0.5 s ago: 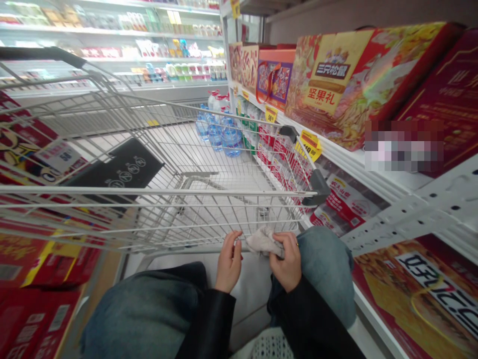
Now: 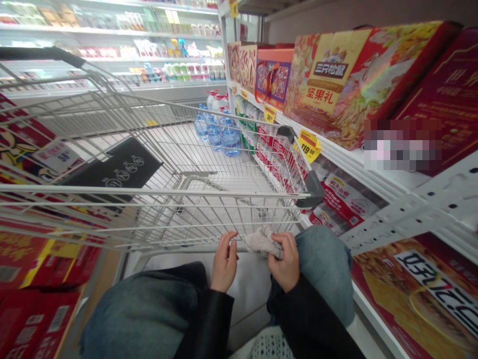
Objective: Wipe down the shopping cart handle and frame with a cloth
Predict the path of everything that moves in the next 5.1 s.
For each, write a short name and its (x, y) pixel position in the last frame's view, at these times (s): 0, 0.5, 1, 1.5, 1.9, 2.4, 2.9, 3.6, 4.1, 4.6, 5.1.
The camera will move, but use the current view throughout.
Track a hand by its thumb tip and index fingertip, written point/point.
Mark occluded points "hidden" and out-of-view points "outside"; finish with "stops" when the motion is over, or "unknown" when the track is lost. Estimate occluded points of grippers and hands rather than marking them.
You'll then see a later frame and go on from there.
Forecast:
left hand: (236, 241)/(239, 234) (232, 241)/(235, 235) (233, 244)/(232, 234) (234, 249)/(234, 241) (254, 245)/(249, 229) (258, 243)/(251, 225) (254, 241)/(248, 226) (246, 240)/(242, 227) (240, 240)/(235, 228) (236, 239)/(232, 227) (232, 238)/(228, 228)

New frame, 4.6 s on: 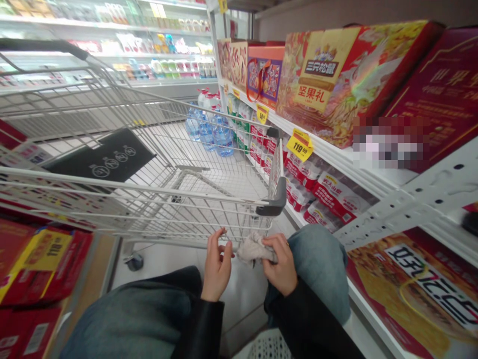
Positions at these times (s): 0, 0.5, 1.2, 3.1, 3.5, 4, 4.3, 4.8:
metal wire shopping cart: (157, 172) (157, 171) (154, 173) (160, 195) (153, 199) (169, 186) stops
light grey cloth: (255, 249) (257, 251) (251, 268) (232, 277) (169, 325) (182, 294) outside (158, 292)
left hand: (230, 243)/(225, 231) (226, 243)/(221, 232) (211, 247)/(204, 245) (99, 316)/(89, 299) (108, 331)/(61, 311) (130, 288)/(91, 270) unknown
right hand: (268, 253)/(262, 247) (272, 252)/(266, 246) (266, 263)/(260, 257) (252, 274)/(241, 264) (207, 315)/(164, 323) (209, 289)/(187, 278) (138, 350)/outside (165, 291)/(133, 275)

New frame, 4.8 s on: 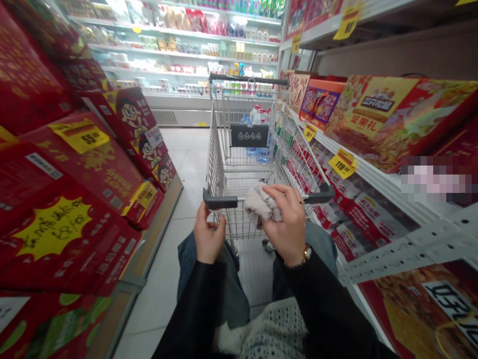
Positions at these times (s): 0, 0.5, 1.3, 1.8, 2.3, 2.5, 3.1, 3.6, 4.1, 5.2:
light grey cloth: (261, 203) (262, 209) (252, 208) (306, 203) (283, 203) (316, 200) (339, 183) (336, 183) (338, 183) (331, 192)
left hand: (224, 215)/(210, 199) (226, 221)/(215, 207) (242, 227)/(239, 213) (242, 223)/(238, 210) stops
right hand: (261, 207)/(256, 189) (267, 212)/(261, 195) (261, 212)/(258, 192) (307, 207)/(308, 191) (286, 208)/(285, 190) (318, 201)/(323, 186) (344, 184)/(343, 172) (342, 184)/(337, 171) (344, 182)/(339, 170) (338, 185)/(335, 173)

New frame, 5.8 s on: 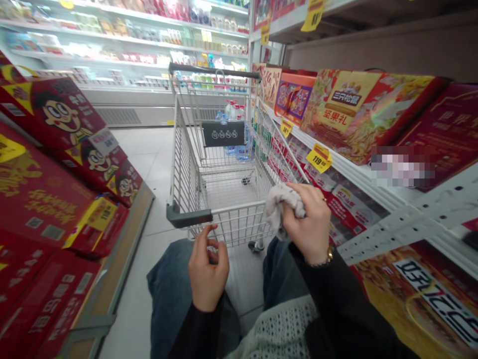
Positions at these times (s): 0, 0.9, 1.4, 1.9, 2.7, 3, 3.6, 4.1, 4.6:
light grey cloth: (282, 206) (184, 217) (185, 240) (196, 222) (226, 221) (286, 209) (279, 207) (268, 208) (311, 183)
right hand: (290, 202)/(285, 187) (194, 223)/(173, 205) (196, 235)/(172, 232) (211, 222)/(189, 206) (236, 226)/(227, 205) (287, 211)/(293, 194) (280, 206)/(280, 189) (272, 208)/(269, 190) (309, 173)/(309, 165)

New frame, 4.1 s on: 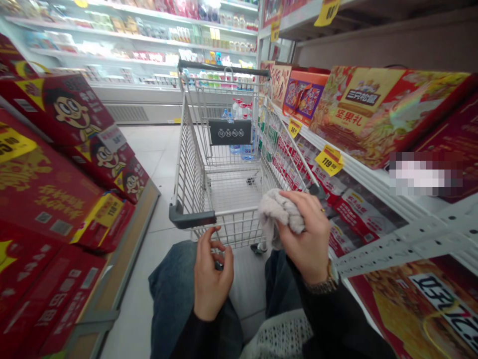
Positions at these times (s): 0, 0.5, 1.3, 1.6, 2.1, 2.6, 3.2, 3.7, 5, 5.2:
light grey cloth: (279, 214) (325, 188) (241, 242) (227, 245) (232, 241) (240, 237) (236, 241) (239, 230) (264, 225) (263, 227)
left hand: (229, 245)/(219, 227) (230, 245)/(219, 226) (230, 251)/(218, 228) (232, 252)/(216, 229) (230, 252)/(214, 228) (227, 251)/(215, 229) (253, 244)/(226, 226) (249, 235)/(232, 227) (267, 232)/(259, 217) (266, 233)/(258, 219)
right hand: (282, 215)/(280, 195) (322, 177)/(323, 168) (249, 246)/(242, 226) (237, 248)/(227, 228) (242, 246)/(234, 226) (248, 244)/(244, 224) (257, 265)/(246, 231) (273, 232)/(269, 218) (270, 233)/(267, 216) (275, 232)/(282, 216)

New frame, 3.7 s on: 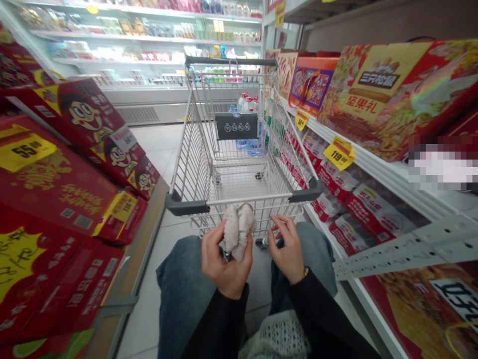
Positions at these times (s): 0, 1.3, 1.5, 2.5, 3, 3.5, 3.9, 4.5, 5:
light grey cloth: (237, 228) (262, 224) (262, 226) (277, 218) (287, 214) (287, 222) (276, 221) (180, 239) (176, 242)
left hand: (247, 234)/(228, 226) (266, 231)/(257, 216) (265, 232)/(255, 218) (281, 225)/(271, 212) (290, 223)/(283, 210) (290, 226)/(285, 212) (279, 227)/(271, 215) (195, 237)/(171, 240) (189, 240)/(168, 240)
right hand: (274, 230)/(270, 216) (272, 231)/(268, 214) (278, 230)/(284, 213) (288, 222)/(287, 219) (288, 223)/(286, 220) (289, 225)/(287, 218) (292, 227)/(287, 219) stops

